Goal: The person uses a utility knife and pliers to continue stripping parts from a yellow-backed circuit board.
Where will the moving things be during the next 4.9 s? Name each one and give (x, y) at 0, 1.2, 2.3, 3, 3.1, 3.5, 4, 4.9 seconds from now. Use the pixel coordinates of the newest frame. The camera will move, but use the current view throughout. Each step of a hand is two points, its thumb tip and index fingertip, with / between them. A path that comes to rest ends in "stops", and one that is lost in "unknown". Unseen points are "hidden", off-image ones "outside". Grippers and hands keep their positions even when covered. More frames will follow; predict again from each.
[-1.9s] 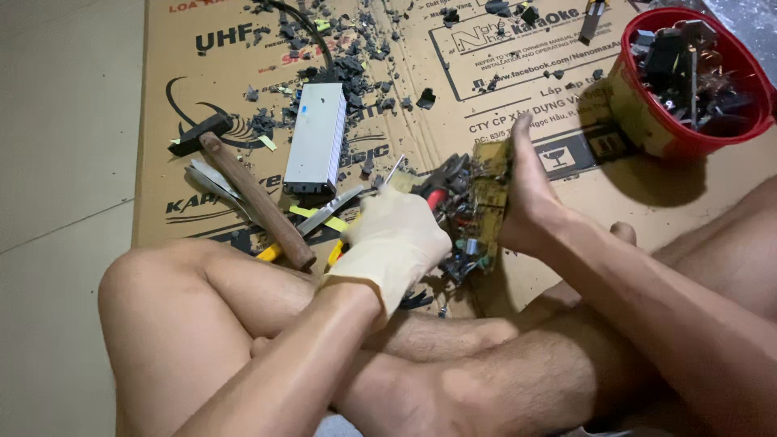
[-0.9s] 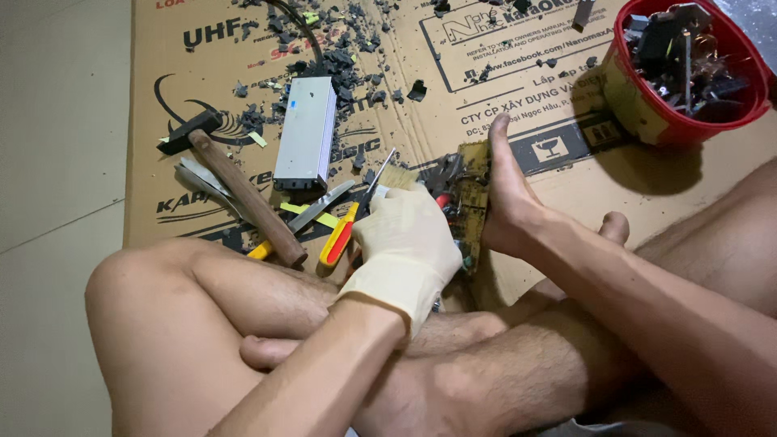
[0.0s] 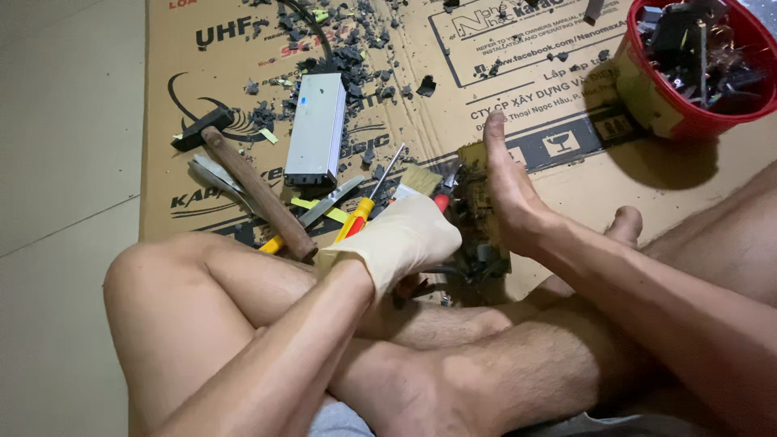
yellow circuit board with black cable: (477, 209) (480, 218) (488, 210) (493, 220) (490, 221) (485, 228) (484, 220) (493, 221)
red and black pliers: (442, 200) (409, 241) (382, 202) (392, 215) (393, 219) (387, 222) (394, 224) (416, 211)
left hand: (444, 232)/(430, 233) (427, 236)/(433, 242) (381, 231)/(362, 175) (374, 227)/(371, 207) (392, 242)/(377, 219) (387, 239)/(375, 248) (416, 233)/(405, 249) (438, 226)/(421, 232)
right hand: (496, 113)/(490, 146) (485, 116)/(469, 151) (464, 152)/(459, 174) (456, 159)/(453, 184) (454, 162)/(447, 191) (464, 156)/(463, 184) (447, 135)/(446, 176) (456, 164)/(462, 168)

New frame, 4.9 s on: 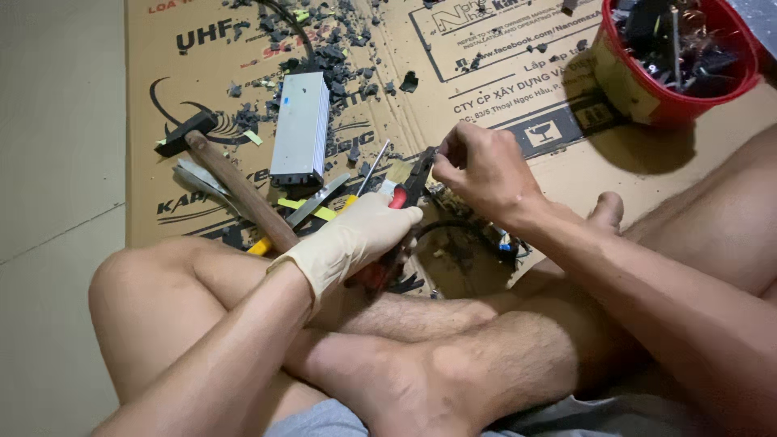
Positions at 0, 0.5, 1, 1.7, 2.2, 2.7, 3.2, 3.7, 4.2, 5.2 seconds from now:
yellow circuit board with black cable: (476, 218) (476, 218) (476, 218) (467, 199) (468, 190) stops
red and black pliers: (399, 204) (401, 199) (393, 204) (340, 191) (328, 205) stops
wooden-handled blade tool: (384, 247) (384, 247) (384, 247) (384, 247) (396, 231) (408, 211) (414, 203) (403, 207) (410, 206) (429, 190)
left hand: (422, 218)/(407, 225) (417, 215)/(415, 222) (405, 206)/(402, 226) (347, 205)/(315, 192) (400, 243)/(386, 235) (409, 211)/(413, 215) (432, 209)/(431, 210) (408, 216)/(413, 218) (419, 222)/(427, 222) (431, 194)/(438, 193)
right hand: (438, 156)/(444, 159) (463, 136)/(457, 142) (586, 35)/(581, 38) (449, 196)/(474, 175) (453, 179)/(457, 166) (456, 166)/(455, 150) (457, 169)/(455, 158) (456, 170)/(455, 162) stops

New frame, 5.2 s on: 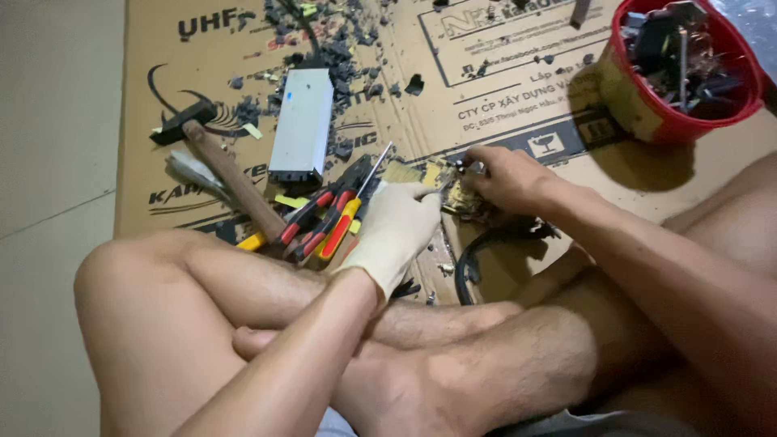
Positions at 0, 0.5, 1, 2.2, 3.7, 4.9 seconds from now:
left hand: (436, 197)/(442, 196) (426, 211)/(431, 212) (425, 213)/(432, 213) (448, 186)/(443, 194) (435, 182)/(444, 189) (415, 192)/(416, 203)
right hand: (465, 177)/(462, 168) (472, 182)/(480, 190) (471, 178)/(483, 184) (473, 167)/(487, 191) (469, 175)/(486, 179) (441, 180)/(447, 175)

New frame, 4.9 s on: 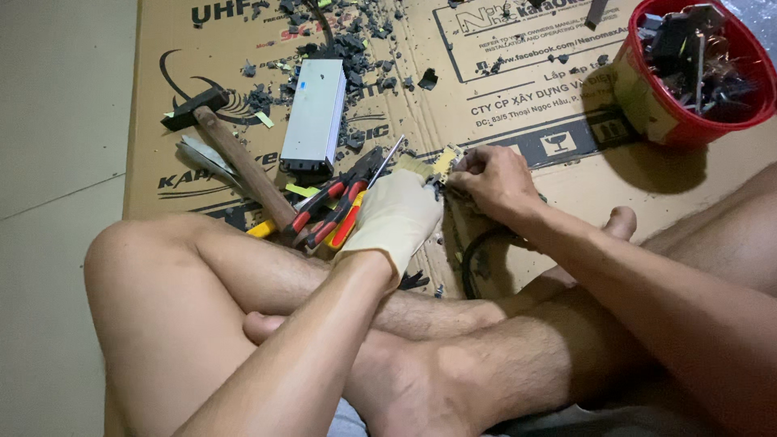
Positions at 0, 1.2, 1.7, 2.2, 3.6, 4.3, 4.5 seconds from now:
wooden-handled blade tool: (435, 186) (454, 200) (463, 201) (474, 201) (450, 204) (431, 201) (434, 202)
left hand: (427, 188)/(427, 199) (431, 197)/(429, 205) (430, 201)/(428, 203) (446, 206)/(453, 216) (435, 197)/(441, 200) (430, 201)/(438, 211) (431, 204)/(437, 208)
right hand: (453, 177)/(458, 173) (478, 193)/(498, 174) (469, 195)/(487, 176) (468, 198)/(481, 181) (472, 187)/(487, 175) (442, 183)/(484, 185) (451, 175)/(485, 182)

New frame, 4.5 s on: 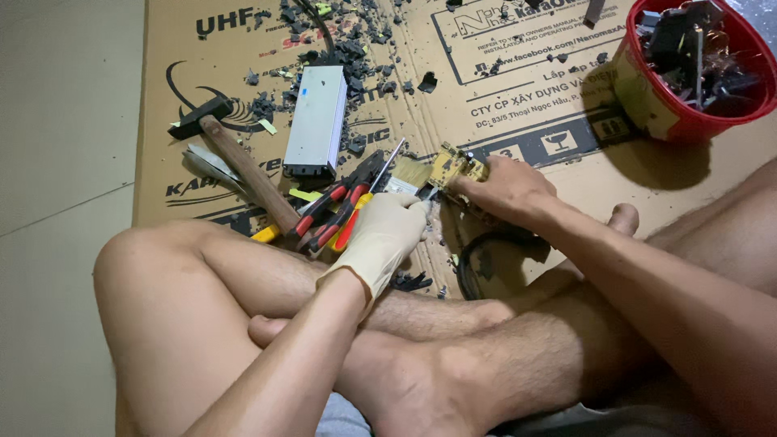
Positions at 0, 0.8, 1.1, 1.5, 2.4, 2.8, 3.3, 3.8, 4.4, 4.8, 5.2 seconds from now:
yellow circuit board with black cable: (478, 188) (482, 194) (483, 195) (465, 147) (489, 129) (485, 145) (481, 149) (492, 140) (476, 153) (480, 158) (485, 155)
wooden-handled blade tool: (422, 204) (425, 172) (416, 196) (416, 202) (412, 245) (412, 245) (412, 245) (412, 245) (408, 222) (400, 203) (430, 249)
orange-handled paintbrush: (401, 186) (401, 186) (401, 186) (401, 186) (393, 200) (446, 154) (421, 156) (375, 143) (404, 175) stops
left hand: (429, 207)/(436, 210) (430, 189)/(437, 191) (410, 190)/(412, 194) (416, 203)/(421, 198) (388, 211)/(369, 201) (430, 171)/(427, 161) (400, 172)/(414, 178) (360, 163)/(363, 156) (405, 240)/(396, 232) (406, 211)/(403, 197) (412, 226)/(417, 234)
right hand: (448, 178)/(483, 184) (457, 192)/(484, 189) (472, 186)/(483, 185) (486, 188)/(491, 164) (522, 112)/(521, 138) (506, 120)/(502, 145) (506, 127)/(502, 150) (519, 138)/(517, 151) (494, 144)/(495, 157) (495, 161)/(524, 146) (480, 161)/(511, 156)

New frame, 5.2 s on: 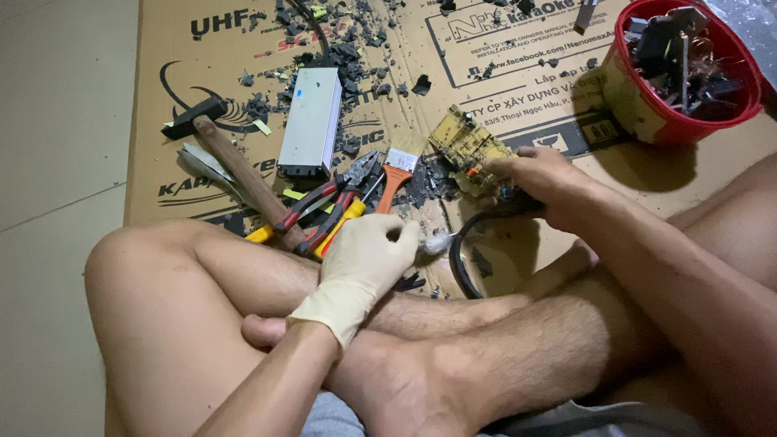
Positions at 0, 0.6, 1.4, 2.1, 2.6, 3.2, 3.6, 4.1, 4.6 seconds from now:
yellow circuit board with black cable: (480, 155) (466, 156) (484, 168) (478, 168) (471, 167) (474, 168) (469, 170) (484, 173) (481, 189)
red and black pliers: (331, 197) (345, 183) (372, 192) (450, 173) (449, 170) (453, 173) (446, 199) (457, 187) (443, 228)
left hand: (406, 224)/(411, 232) (351, 205)/(328, 183) (380, 217)/(385, 214) (467, 208)/(441, 202) (471, 205)/(445, 204) (458, 207)/(430, 186) (464, 202)/(469, 198) (476, 188)/(484, 188) (467, 244)/(458, 234)
right hand: (474, 162)/(505, 157) (465, 164)/(458, 175) (490, 135)/(460, 171) (473, 125)/(465, 158) (472, 128)/(464, 162) (476, 128)/(450, 165) (475, 132)/(468, 166) (494, 139)/(477, 178) (461, 163)/(452, 147)

